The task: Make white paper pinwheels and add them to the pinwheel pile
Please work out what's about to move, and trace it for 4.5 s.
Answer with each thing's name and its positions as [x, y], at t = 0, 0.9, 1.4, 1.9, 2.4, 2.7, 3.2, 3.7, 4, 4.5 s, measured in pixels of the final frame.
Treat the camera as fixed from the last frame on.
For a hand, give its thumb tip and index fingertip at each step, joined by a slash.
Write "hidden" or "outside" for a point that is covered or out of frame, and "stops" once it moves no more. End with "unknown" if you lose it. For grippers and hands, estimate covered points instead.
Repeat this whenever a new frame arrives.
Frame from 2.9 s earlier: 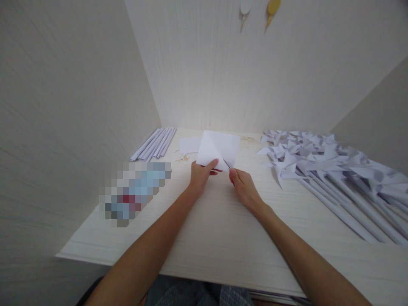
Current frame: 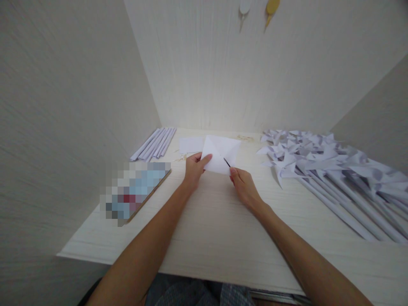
creased white paper square: [220, 154] [206, 140] [207, 142] [211, 144] stops
left hand: [213, 155]/[211, 158] [210, 151]/[208, 166] [219, 158]/[219, 161] [221, 160]/[222, 158] stops

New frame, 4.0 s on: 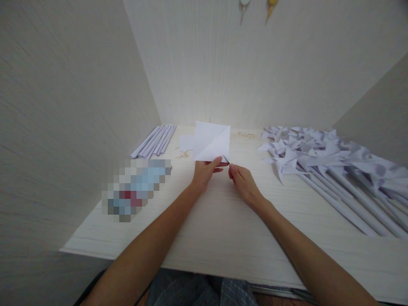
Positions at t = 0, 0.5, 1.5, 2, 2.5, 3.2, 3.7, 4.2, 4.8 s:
creased white paper square: [212, 142] [213, 142] [213, 143] [213, 143] [216, 144] [217, 145] [217, 145] stops
left hand: [222, 157]/[222, 154] [221, 158]/[221, 154] [222, 159]/[221, 153] [222, 159]/[221, 156] [225, 161]/[225, 161] [226, 161]/[225, 162] [217, 154]/[215, 154] [220, 156]/[217, 156] [220, 156]/[217, 156]

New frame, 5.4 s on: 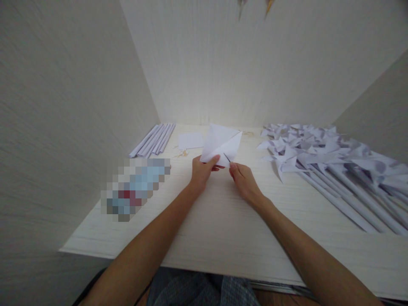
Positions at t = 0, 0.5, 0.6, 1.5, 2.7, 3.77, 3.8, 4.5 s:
creased white paper square: [221, 145] [222, 146] [223, 146] [223, 146] [201, 135] [209, 137] stops
left hand: [221, 156]/[218, 156] [222, 157]/[219, 158] [222, 157]/[219, 158] [224, 158]/[221, 158] [209, 149]/[205, 153] [219, 151]/[218, 153] [219, 151]/[219, 153] [221, 153]/[221, 156]

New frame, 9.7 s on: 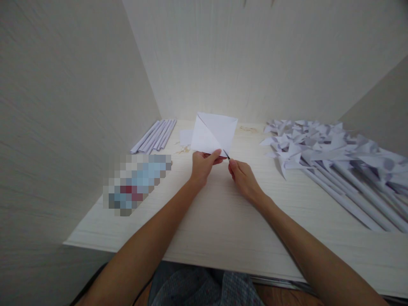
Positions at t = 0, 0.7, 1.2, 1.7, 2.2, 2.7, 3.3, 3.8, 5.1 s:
creased white paper square: [214, 134] [215, 135] [219, 138] [220, 138] [222, 141] stops
left hand: [222, 150]/[222, 152] [223, 150]/[221, 152] [226, 154]/[224, 155] [227, 155]/[224, 154] [229, 158]/[226, 156] stops

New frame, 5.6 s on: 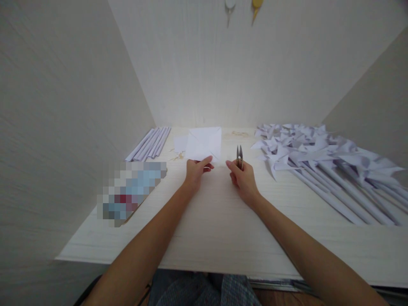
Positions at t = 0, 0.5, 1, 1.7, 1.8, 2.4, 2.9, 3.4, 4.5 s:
creased white paper square: [204, 144] [214, 147] [214, 149] [204, 151] [200, 149] [206, 151] [207, 151] [209, 151] [213, 153]
small metal thread snips: [240, 157] [239, 158] [238, 159] [231, 162] [231, 163] [233, 160] [233, 162] [234, 161] [236, 160]
left hand: [213, 157]/[210, 158] [220, 162]/[218, 162] [221, 163]/[219, 160] [218, 159]/[212, 158] [215, 157]/[209, 156] [219, 159]/[214, 158] [220, 160]/[214, 159] [221, 161]/[217, 159] [222, 163]/[219, 163]
right hand: [227, 161]/[233, 169] [225, 162]/[228, 168] [224, 163]/[226, 168] [219, 168]/[220, 172] [219, 169]/[220, 172] [220, 169]/[221, 170] [218, 169]/[221, 171] [219, 167]/[223, 170] [222, 167]/[228, 171]

